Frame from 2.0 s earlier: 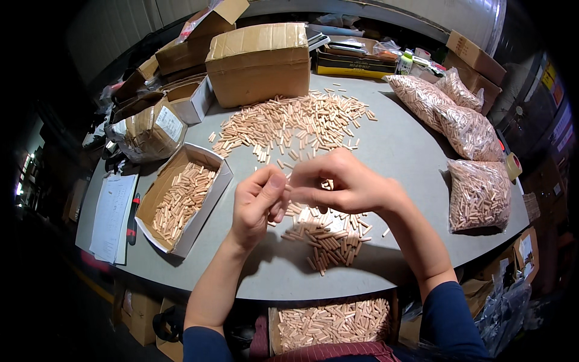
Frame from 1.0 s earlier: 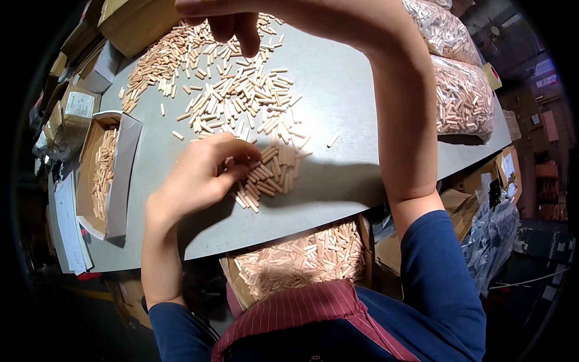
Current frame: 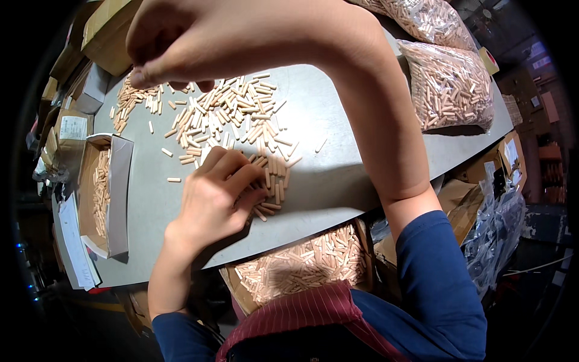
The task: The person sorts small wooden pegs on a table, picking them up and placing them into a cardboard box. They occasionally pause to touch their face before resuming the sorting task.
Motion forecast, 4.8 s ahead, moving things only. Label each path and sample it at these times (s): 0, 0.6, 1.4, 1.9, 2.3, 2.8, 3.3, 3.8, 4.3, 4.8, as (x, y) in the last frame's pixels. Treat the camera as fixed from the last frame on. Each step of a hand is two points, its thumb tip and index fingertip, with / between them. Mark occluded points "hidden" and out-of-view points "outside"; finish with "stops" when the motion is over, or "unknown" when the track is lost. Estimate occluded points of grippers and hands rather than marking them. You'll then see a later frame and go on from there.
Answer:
small wooden peg: hidden hidden (201, 119) (211, 124) (207, 130) (207, 128) (209, 131) (211, 135) (210, 147) (207, 127)
bunch of small wooden pegs: (268, 184) (266, 186) (245, 202) stops
left hand: (255, 191)/(255, 178) (259, 193)/(266, 184) (195, 117)/(210, 121) (199, 124)/(209, 123) (200, 130)/(203, 124) (200, 131)/(202, 125) (203, 133)/(203, 131) (205, 136)/(205, 136) (203, 142)/(205, 145) (201, 131)/(207, 129)
right hand: (161, 47)/(176, 70) (165, 98)/(176, 84) (208, 123)/(201, 109) (217, 118)/(210, 110) (214, 133)/(213, 116) (213, 137)/(216, 124) (213, 141)/(220, 130) (217, 145)/(226, 135) (218, 161)/(220, 150) (214, 133)/(219, 127)

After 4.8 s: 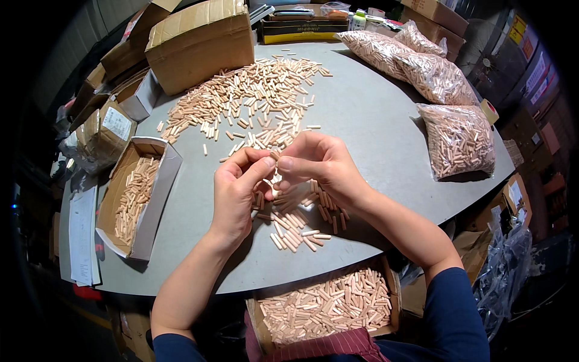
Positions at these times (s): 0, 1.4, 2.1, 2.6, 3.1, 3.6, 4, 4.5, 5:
small wooden peg: (274, 157) (256, 147) (260, 155) (270, 158) (272, 162) hidden hidden hidden hidden
left hand: (268, 158)/(271, 159) (248, 142)/(250, 145) (252, 148)/(254, 152) (260, 157)/(260, 160) (266, 159)/(265, 159) (119, 182)/(114, 186) (247, 209)/(248, 204) (232, 200)/(231, 205) (256, 289)/(259, 284)
right hand: (282, 161)/(284, 159) (287, 184)/(283, 176) (288, 189)/(280, 180) (285, 165)/(285, 158) (282, 162)/(283, 158) (324, 109)/(322, 108) stops

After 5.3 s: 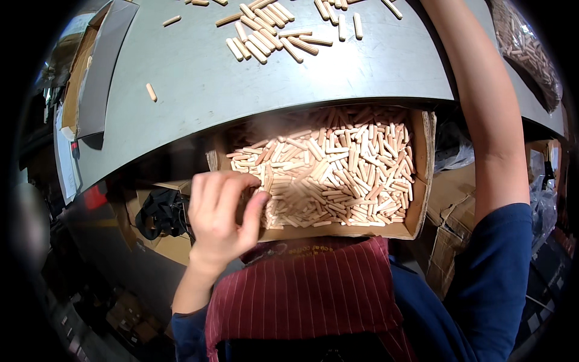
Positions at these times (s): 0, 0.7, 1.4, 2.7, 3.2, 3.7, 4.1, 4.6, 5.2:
bunch of small wooden pegs: (266, 33) (266, 33) (266, 33) (266, 33) (292, 47) (291, 68) stops
left hand: (256, 191)/(251, 184) (152, 107)/(155, 110) (82, 78)/(76, 74) (70, 77)/(63, 64) (282, 107)/(273, 28) (179, 95)/(188, 65) (249, 53)/(254, 42) (275, 33)/(262, 31) outside

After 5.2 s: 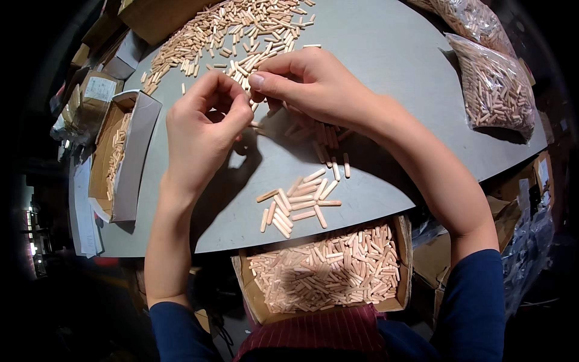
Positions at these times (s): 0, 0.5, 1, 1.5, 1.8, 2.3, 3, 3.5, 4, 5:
small wooden peg: (250, 92) (246, 97) (247, 90) (251, 107) (247, 100) (251, 108) (239, 103) (236, 116) (251, 96) (252, 105)
left hand: (245, 98)/(241, 101) (242, 88)/(239, 80) (241, 93)/(242, 90) (248, 106)/(244, 110) (243, 99)/(240, 105) (245, 105)/(241, 111) (221, 90)/(225, 96) unknown
right hand: (254, 83)/(261, 93) (247, 109)/(253, 122) (248, 103)/(259, 113) (258, 121)/(264, 116) (249, 111)/(259, 123) (252, 123)/(261, 128) (244, 108)/(240, 123) (243, 134)/(252, 140) (258, 94)/(262, 102) (258, 119)/(266, 114)

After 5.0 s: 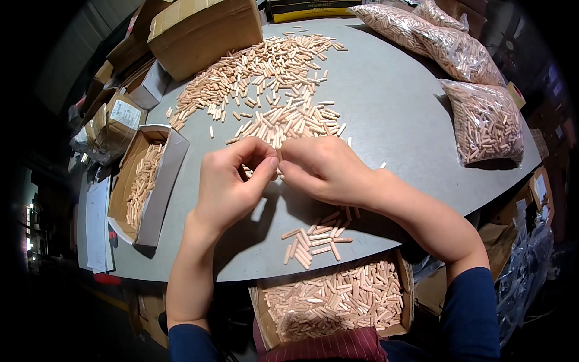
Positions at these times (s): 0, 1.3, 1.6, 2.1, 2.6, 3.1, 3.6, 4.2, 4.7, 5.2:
bunch of small wooden pegs: (314, 242) (314, 242) (314, 242) (314, 242) (314, 242) (314, 242) (314, 242) (314, 242) (323, 230) (313, 239)
left hand: (273, 160)/(269, 161) (266, 163)/(267, 174) (272, 166)/(270, 175) (275, 161)/(276, 169) (281, 165)/(278, 169) (111, 140)/(113, 150) (280, 153)/(276, 147) (313, 185)/(328, 154) (332, 268)/(331, 192) (243, 240)/(247, 211)
right hand: (284, 169)/(289, 165) (279, 178)/(291, 191) (283, 182)/(292, 185) (288, 174)/(293, 173) (289, 180)/(297, 177) (330, 85)/(328, 96) (342, 81)/(340, 88) (338, 82)/(334, 85) stops

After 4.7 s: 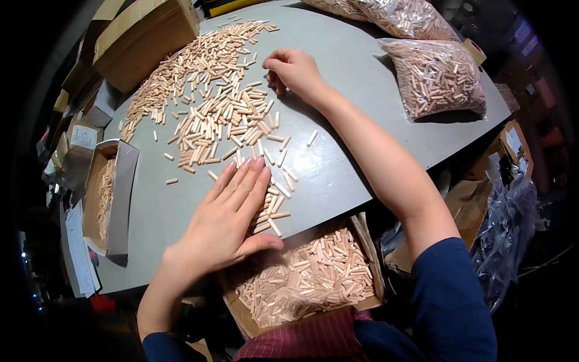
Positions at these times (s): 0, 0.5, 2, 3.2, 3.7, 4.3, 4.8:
bunch of small wooden pegs: (264, 208) (256, 219) (261, 218) (265, 209) (266, 207) (283, 204) hidden
left hand: (281, 246)/(265, 169) (189, 231)/(190, 203) (280, 276)/(278, 235) (250, 261)/(223, 201) (224, 218)/(229, 175) (311, 249)/(305, 180) (271, 205)/(250, 145)
right hand: (265, 63)/(263, 69) (269, 65)/(264, 66) (269, 66)/(264, 65) (270, 64)/(265, 60) (266, 62)/(265, 58) (265, 64)/(263, 64) (268, 56)/(265, 57)

